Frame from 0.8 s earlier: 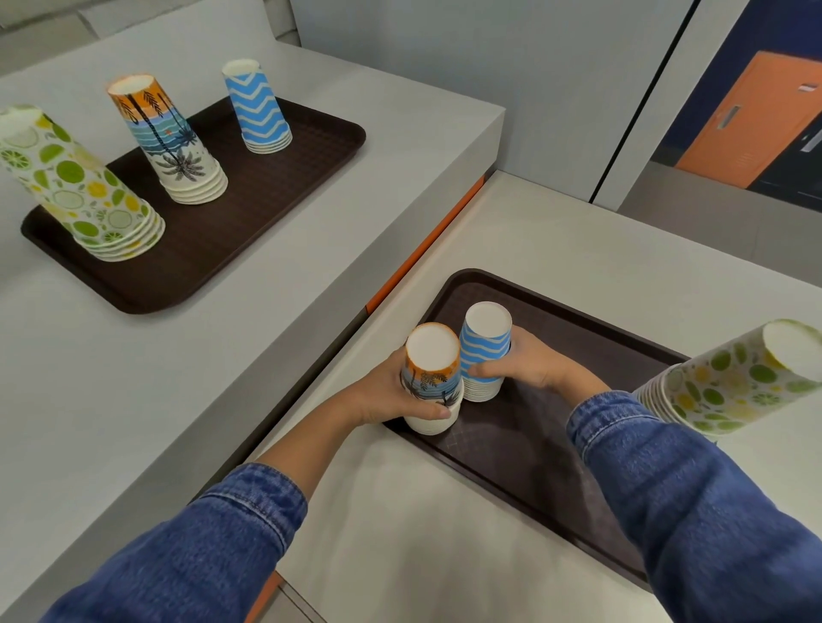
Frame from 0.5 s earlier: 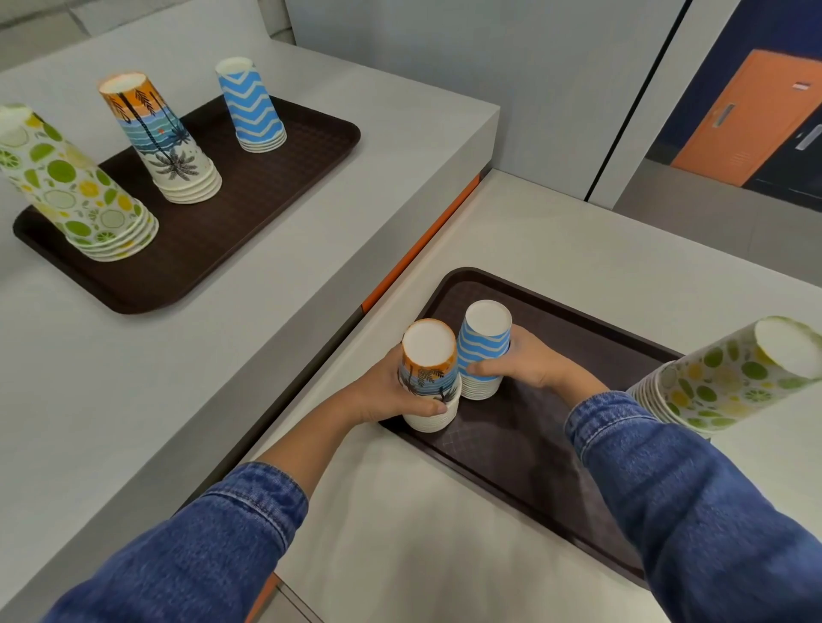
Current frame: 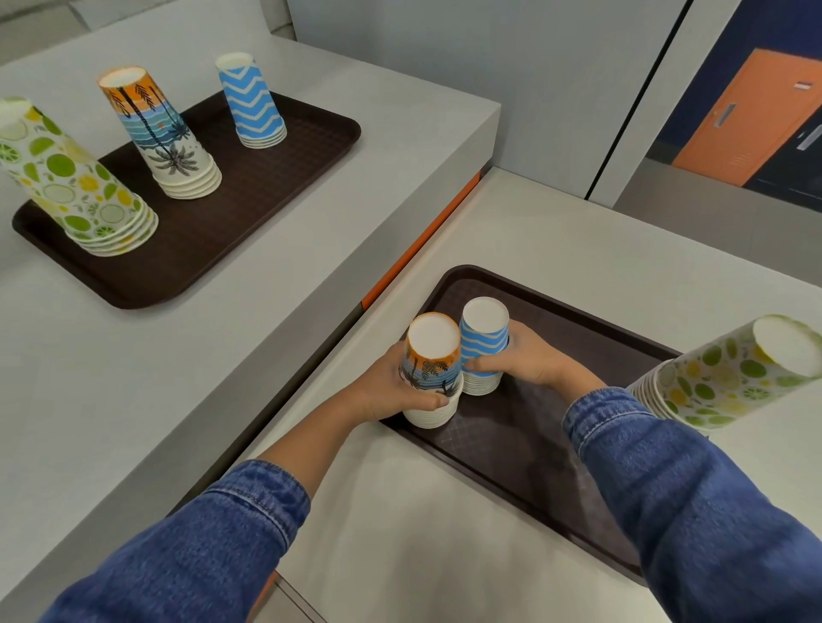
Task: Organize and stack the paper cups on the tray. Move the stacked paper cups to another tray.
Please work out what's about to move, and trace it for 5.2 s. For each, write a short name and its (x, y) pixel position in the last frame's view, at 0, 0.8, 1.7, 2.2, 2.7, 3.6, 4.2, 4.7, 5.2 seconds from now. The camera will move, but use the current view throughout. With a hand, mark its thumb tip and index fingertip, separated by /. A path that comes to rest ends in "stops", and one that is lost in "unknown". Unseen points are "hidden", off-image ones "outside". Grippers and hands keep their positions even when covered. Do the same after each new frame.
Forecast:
stack of palm-tree print paper cups: (433, 369) (413, 304) outside outside (141, 70) (160, 99) stops
stack of blue wave-patterned paper cups: (483, 346) (486, 282) outside (211, 5) (234, 83) (242, 85) (244, 93) stops
left hand: (449, 402)/(445, 346) (440, 343)/(441, 293) outside (66, 1)/outside (109, 69)/(154, 55) (133, 108)/(159, 74) outside outside (710, 306)/(698, 250)
right hand: (467, 368)/(463, 333) (465, 299)/(465, 268) outside (173, 1)/outside (205, 81)/(202, 79) (224, 90)/(212, 82) (216, 32)/outside (340, 7)/outside outside

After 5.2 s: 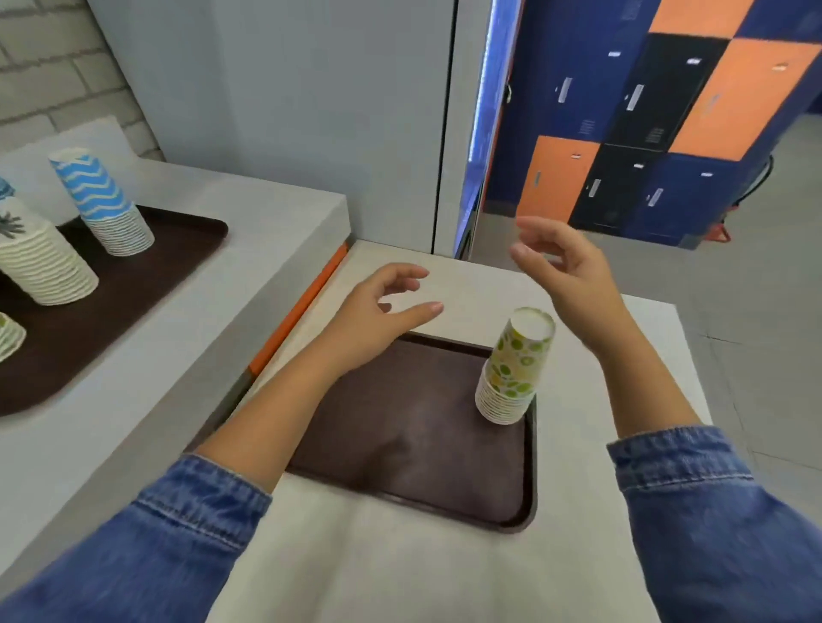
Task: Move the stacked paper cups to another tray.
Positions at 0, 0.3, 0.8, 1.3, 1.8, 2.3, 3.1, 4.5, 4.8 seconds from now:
stack of lemon-and-lime print paper cups: (515, 366) (515, 366) (518, 361) (505, 360) (506, 362) (499, 363) (414, 339) outside outside
left hand: (439, 305)/(432, 275) (450, 376)/(435, 360) (435, 371)/(430, 375) (429, 371)/(425, 374) (429, 374)/(425, 375) (424, 374)/(420, 372) (285, 405)/(281, 397) outside outside
right hand: (510, 250)/(512, 225) (537, 343)/(555, 299) (510, 385)/(502, 354) (501, 391)/(496, 356) (501, 392)/(491, 361) (494, 395)/(483, 363) (412, 371)/(404, 335) outside outside

